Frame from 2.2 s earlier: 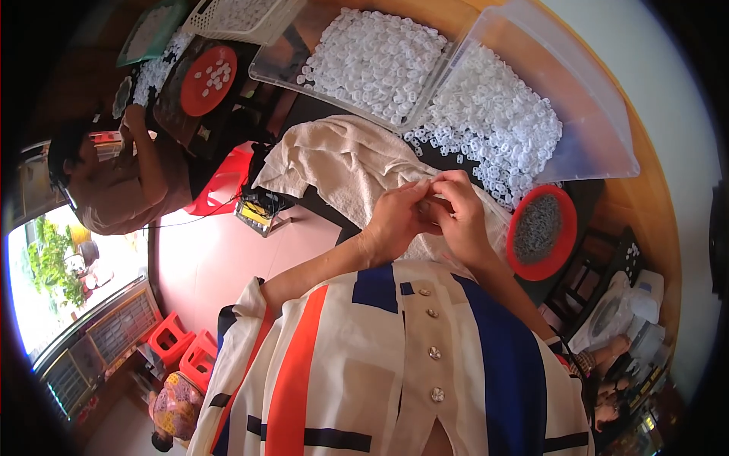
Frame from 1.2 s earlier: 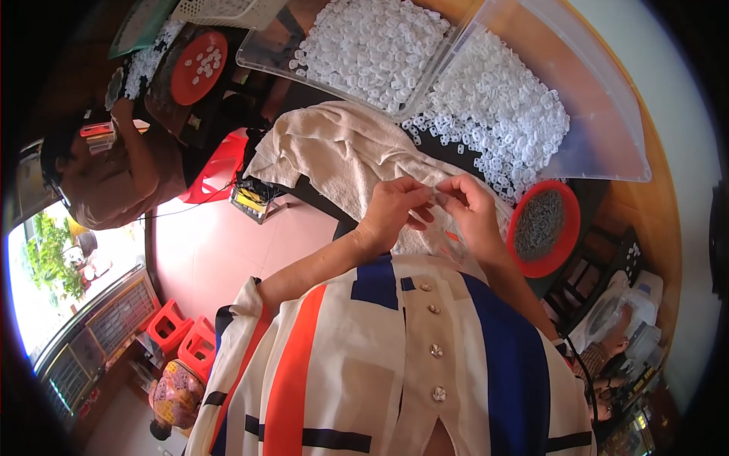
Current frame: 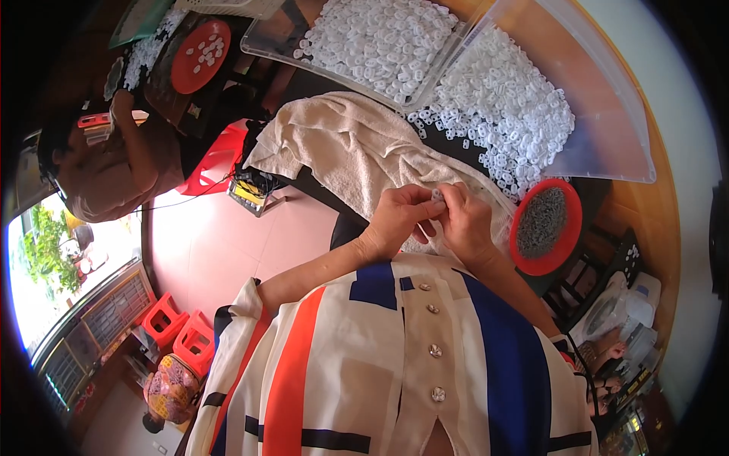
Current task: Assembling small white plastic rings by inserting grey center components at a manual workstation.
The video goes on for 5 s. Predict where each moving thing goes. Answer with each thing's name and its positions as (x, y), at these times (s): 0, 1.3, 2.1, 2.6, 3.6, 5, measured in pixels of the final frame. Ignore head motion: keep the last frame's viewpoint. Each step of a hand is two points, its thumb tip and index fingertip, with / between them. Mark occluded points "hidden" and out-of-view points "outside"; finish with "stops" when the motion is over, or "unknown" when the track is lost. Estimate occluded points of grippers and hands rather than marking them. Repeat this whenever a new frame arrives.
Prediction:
left hand: (441, 203)/(440, 204) (428, 200)/(427, 212) (427, 190)/(430, 205) (435, 193)/(439, 198) (435, 197)/(438, 188) (436, 203)/(437, 203)
right hand: (436, 203)/(441, 194) (424, 211)/(432, 209) (431, 207)/(433, 200) (448, 190)/(432, 183) (442, 196)/(441, 201) (455, 199)/(452, 197)

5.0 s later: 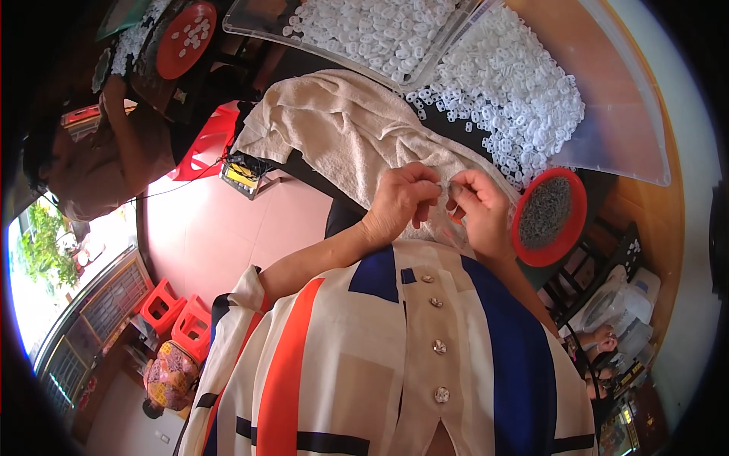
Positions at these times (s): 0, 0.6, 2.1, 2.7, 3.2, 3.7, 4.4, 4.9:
small white plastic ring piece: (444, 187) (444, 180) (449, 173) (452, 172) (450, 175) (451, 179) (446, 186) (443, 184)
left hand: (436, 190)/(436, 189) (433, 178)/(436, 181) (443, 176)/(448, 176) (442, 169)/(446, 171) (440, 168)/(443, 170) (443, 176)/(445, 178) (442, 177)/(437, 186) (436, 182)/(435, 188)
right hand: (456, 186)/(453, 184) (459, 179)/(456, 177) (463, 176)/(460, 173) (464, 176)/(459, 174) (458, 181)/(455, 180) (455, 190)/(456, 169) (437, 197)/(444, 175) (442, 195)/(446, 177)

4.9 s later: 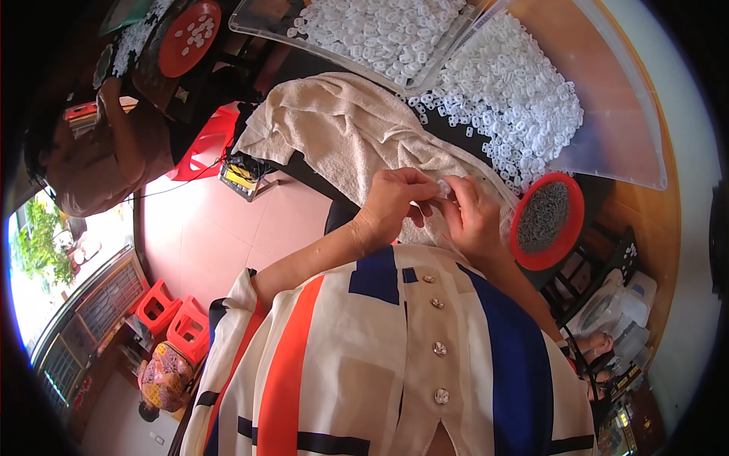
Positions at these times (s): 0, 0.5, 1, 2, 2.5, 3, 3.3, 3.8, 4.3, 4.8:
small white plastic ring piece: (444, 187) (447, 184) (445, 181) (477, 176) (468, 190) (457, 190) (457, 188) (458, 184) (457, 189) (450, 187)
left hand: (437, 185)/(435, 192) (440, 186)/(437, 188) (434, 183)/(435, 182) (461, 186)/(466, 161) (453, 203)/(454, 179) (448, 206)/(449, 180) (446, 205)/(445, 176) (450, 202)/(449, 174) (445, 182)/(448, 174) (440, 177)/(440, 169)
right hand: (443, 199)/(447, 180) (453, 185)/(448, 186) (455, 182)/(449, 184) (496, 178)/(479, 186) (481, 192)/(468, 202) (473, 190)/(461, 197) (472, 190)/(462, 198) (471, 185)/(463, 195) (464, 192)/(461, 195) (455, 198)/(458, 179)

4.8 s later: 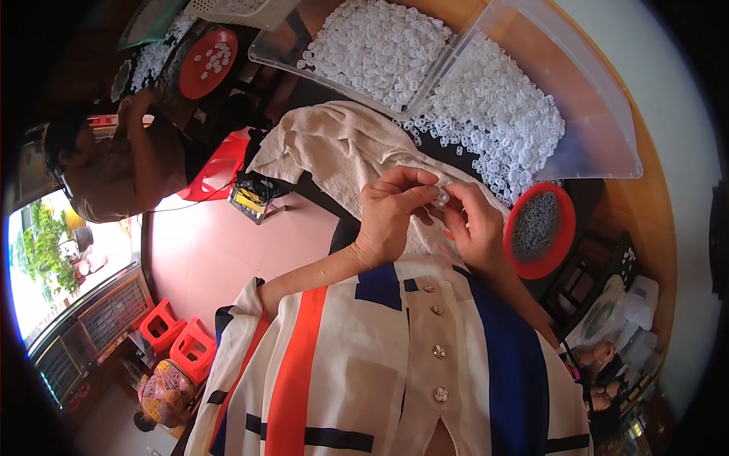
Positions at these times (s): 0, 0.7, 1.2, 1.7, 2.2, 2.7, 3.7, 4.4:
left hand: (431, 188)/(431, 181) (433, 194)/(432, 184) (434, 190)/(435, 186) (439, 200)/(439, 205) (438, 203)/(437, 206) (438, 206)/(436, 211) (430, 195)/(434, 199) (433, 196)/(436, 202)
right hand: (446, 207)/(447, 189) (441, 209)/(443, 189) (446, 206)/(447, 187) (454, 201)/(451, 193) (459, 193)/(451, 199) (456, 196)/(450, 205) (442, 209)/(447, 189) (448, 205)/(449, 185)

